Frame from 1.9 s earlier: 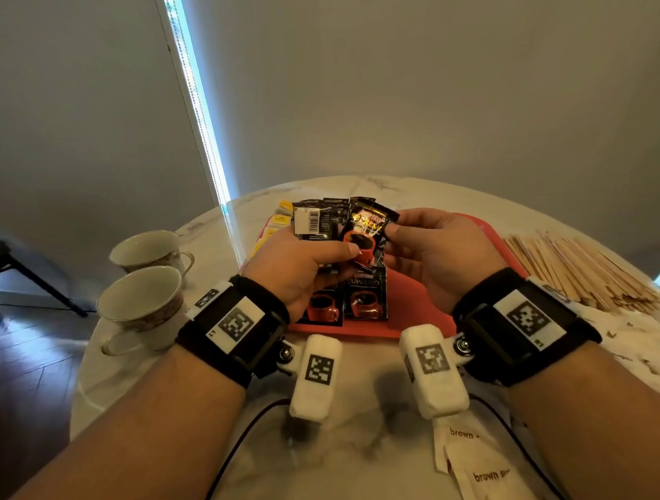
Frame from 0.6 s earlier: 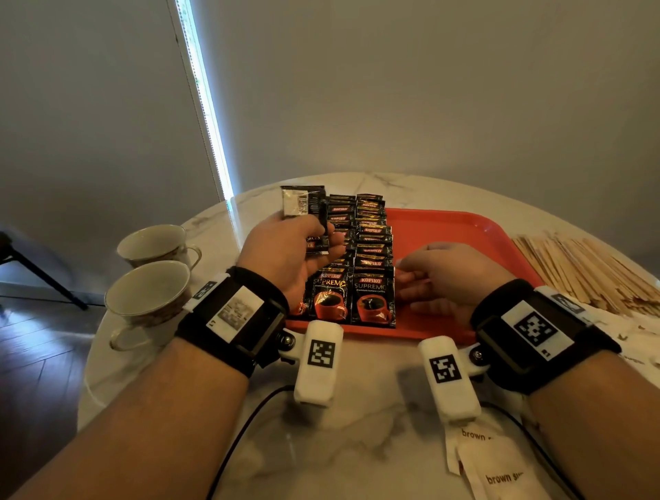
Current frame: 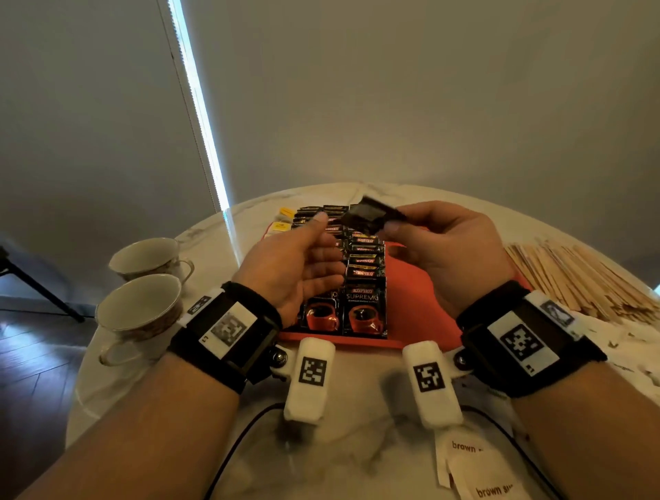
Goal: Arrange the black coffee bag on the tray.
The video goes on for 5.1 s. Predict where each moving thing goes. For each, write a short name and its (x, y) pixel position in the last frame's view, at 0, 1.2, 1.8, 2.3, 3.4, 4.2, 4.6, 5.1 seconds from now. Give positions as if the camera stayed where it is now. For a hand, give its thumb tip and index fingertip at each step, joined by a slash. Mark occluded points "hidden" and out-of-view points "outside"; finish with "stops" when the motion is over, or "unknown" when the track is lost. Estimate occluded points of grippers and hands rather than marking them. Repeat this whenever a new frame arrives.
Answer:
black coffee sachet: (369, 214) (365, 308) (364, 312) (367, 307) stops
left hand: (326, 214)/(339, 238) (315, 236)/(314, 231) (343, 246)/(345, 249) (350, 250)/(352, 249) (275, 200)/(273, 224) (275, 202)/(271, 219) (271, 207)/(279, 220) (282, 205)/(274, 228)
right hand: (390, 229)/(391, 216) (382, 307)/(385, 303) (373, 321)/(387, 309) (389, 261)/(393, 267) (390, 194)/(387, 222) (393, 162)/(391, 200) (385, 158)/(387, 201) (406, 183)/(410, 214)

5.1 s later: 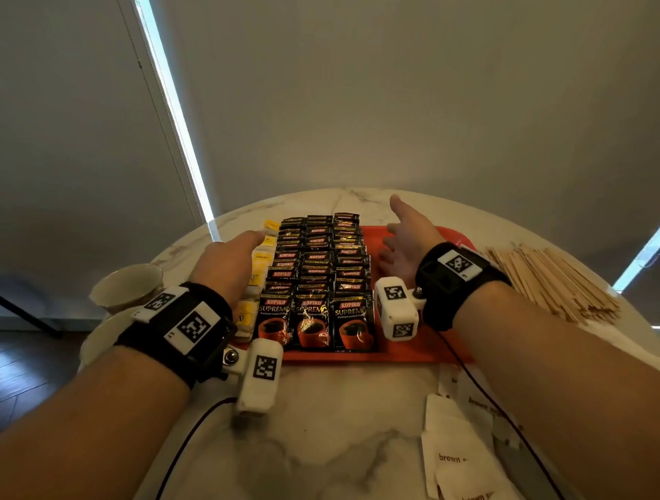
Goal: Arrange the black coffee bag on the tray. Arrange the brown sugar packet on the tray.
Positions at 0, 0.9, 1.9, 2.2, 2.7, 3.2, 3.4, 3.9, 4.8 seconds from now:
pile of brown sugar packets: (474, 433) (474, 433) (493, 411) (407, 424) (421, 422) (412, 432) (398, 442) (371, 461) (363, 453)
left hand: (266, 227)/(258, 248) (278, 221)/(264, 223) (468, 468)/(533, 438) (383, 476)/(435, 459) (458, 489)/(449, 389) outside/(465, 441) outside/(440, 441) outside/(398, 414) (308, 389)/(314, 392)
right hand: (387, 198)/(392, 224) (380, 242)/(382, 260) outside/(535, 391) outside/(455, 411) (556, 357)/(571, 331) (529, 465)/(524, 442) (508, 443)/(486, 424) (490, 434)/(425, 421) outside/(462, 424)

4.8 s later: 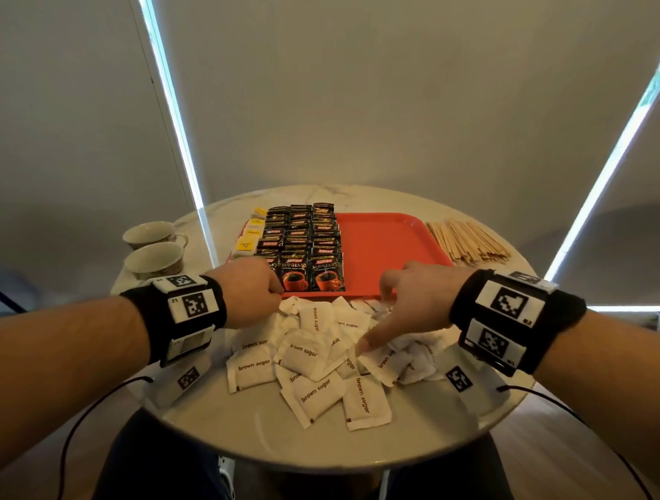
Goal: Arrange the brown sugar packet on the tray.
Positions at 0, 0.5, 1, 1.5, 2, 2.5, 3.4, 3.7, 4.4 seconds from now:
bunch of brown sugar packets: (400, 356) (396, 347) (371, 255) (321, 215) (303, 211) (289, 215) (283, 216) (277, 218) (279, 223)
brown sugar packet: hidden hidden hidden hidden (328, 204) (318, 205) (315, 209) (361, 203) (348, 214)
left hand: (282, 290)/(287, 299) (294, 275)/(292, 280) (348, 226)/(338, 217) (309, 197)/(325, 195) (315, 206)/(313, 199) (308, 191)/(305, 202) (297, 195)/(297, 199) (279, 187)/(285, 202) (286, 201)/(283, 204)
right hand: (358, 350)/(382, 303) (379, 355)/(362, 317) (375, 266)/(367, 253) (319, 219)/(326, 196) (319, 219)/(313, 196) (317, 206)/(318, 189) (325, 214)/(326, 207) (366, 213)/(364, 209) (359, 209)/(358, 209)

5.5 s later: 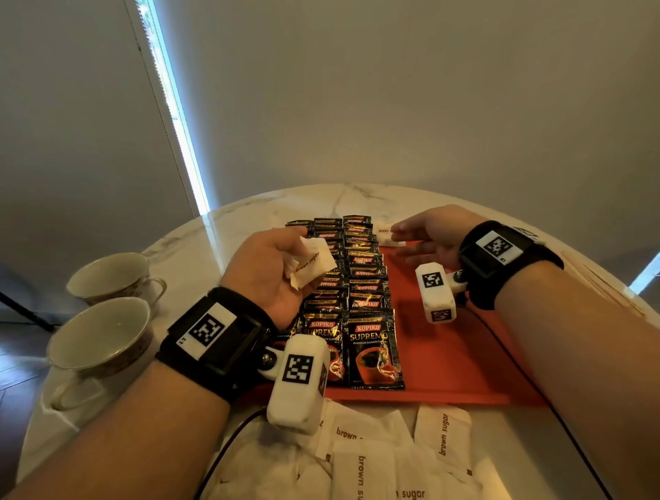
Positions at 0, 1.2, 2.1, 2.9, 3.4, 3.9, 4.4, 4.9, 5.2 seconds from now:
bunch of brown sugar packets: (309, 263) (296, 244) (292, 248) (304, 254) (314, 249) (301, 245) (296, 243) (284, 239) (284, 240)
brown sugar packet: hidden (340, 234) (399, 238) (389, 238) hidden hidden hidden hidden hidden
brown sugar packet: hidden hidden hidden hidden (335, 241) (338, 220) (343, 230) (336, 229) (332, 231)
left hand: (308, 252)/(310, 233) (336, 249)/(316, 225) (317, 234)/(300, 225) (315, 239)/(309, 234) (336, 249)/(331, 224) (334, 229)/(324, 213) (343, 251)/(326, 226) (314, 219)/(310, 218) (309, 218)/(305, 217)
right hand: (399, 231)/(393, 233) (347, 216)/(349, 223) (412, 242)/(410, 243) (401, 249)/(392, 246) (345, 230)/(349, 233) (353, 229)/(361, 212) (342, 259)/(335, 238) (345, 214)/(343, 217) (347, 224)/(345, 222)

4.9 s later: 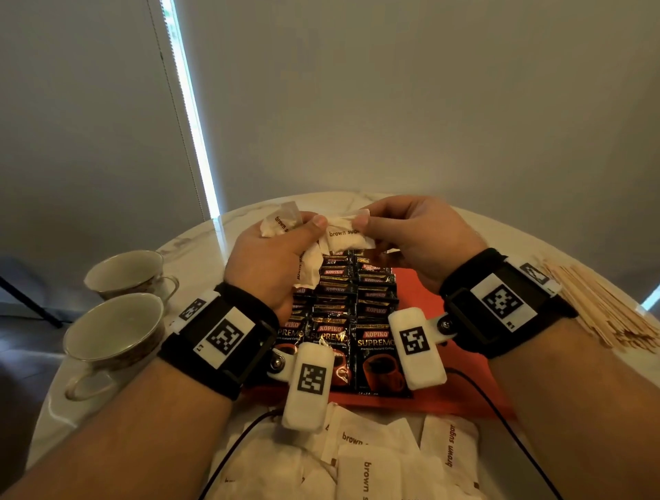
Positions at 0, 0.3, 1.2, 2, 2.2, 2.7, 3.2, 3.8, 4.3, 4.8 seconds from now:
bunch of brown sugar packets: (296, 242) (295, 244) (295, 252) (331, 283) (339, 307) (322, 285) (308, 269) (303, 265) stops
brown sugar packet: (348, 234) (343, 236) (401, 250) stops
brown sugar packet: hidden hidden hidden (325, 240) (338, 246) (357, 245) (338, 223) (394, 202) (405, 256) (401, 256)
left hand: (325, 224)/(322, 223) (320, 223)/(317, 222) (310, 219)/(311, 230) (353, 261)/(358, 261) (371, 274)/(371, 276) (352, 223)/(353, 241) (323, 216)/(327, 223) (314, 215)/(322, 226) (308, 213)/(314, 224) (308, 215)/(316, 227)
right hand: (356, 220)/(354, 223) (358, 230)/(356, 228) (416, 252)/(415, 253) (368, 222)/(362, 227) (348, 235)/(350, 235) (351, 217)/(348, 224) (359, 228)/(361, 219) (404, 216)/(411, 207) (419, 264)/(422, 267) (409, 259)/(411, 265)

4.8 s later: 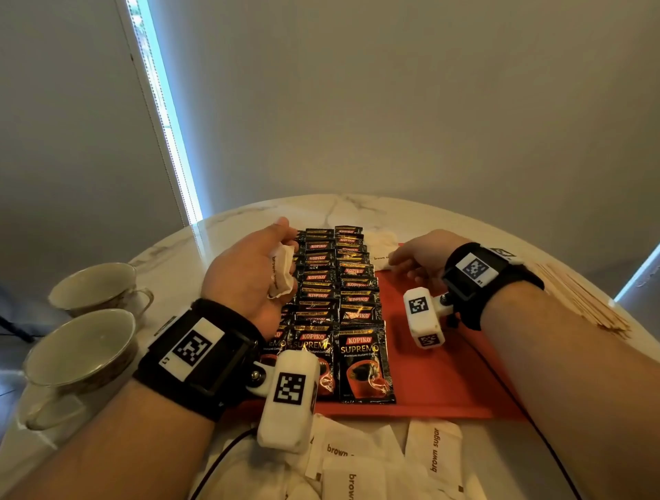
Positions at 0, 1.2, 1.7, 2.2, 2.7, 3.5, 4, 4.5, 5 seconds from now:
bunch of brown sugar packets: (283, 271) (287, 257) (283, 254) (283, 262) (274, 264) (281, 262) (276, 247) stops
brown sugar packet: hidden (326, 243) (328, 249) (353, 222) (391, 264) (383, 265) (382, 266) (380, 267) (377, 270)
brown sugar packet: hidden hidden hidden hidden hidden hidden (324, 244) (339, 249) (342, 238)
left hand: (287, 222)/(296, 234) (311, 241)/(304, 232) (321, 251)/(311, 237) (300, 235)/(296, 237) (285, 228)/(291, 238) (288, 258)/(298, 249) (313, 249)/(297, 215) (322, 240)/(320, 245) (319, 241)/(317, 247)
right hand: (392, 262)/(394, 267) (325, 262)/(324, 242) (331, 249)/(338, 252) (363, 234)/(370, 226) (403, 271)/(405, 273) (389, 265)/(389, 269) (322, 251)/(333, 251) (329, 265)/(331, 240) (336, 226)/(340, 197)

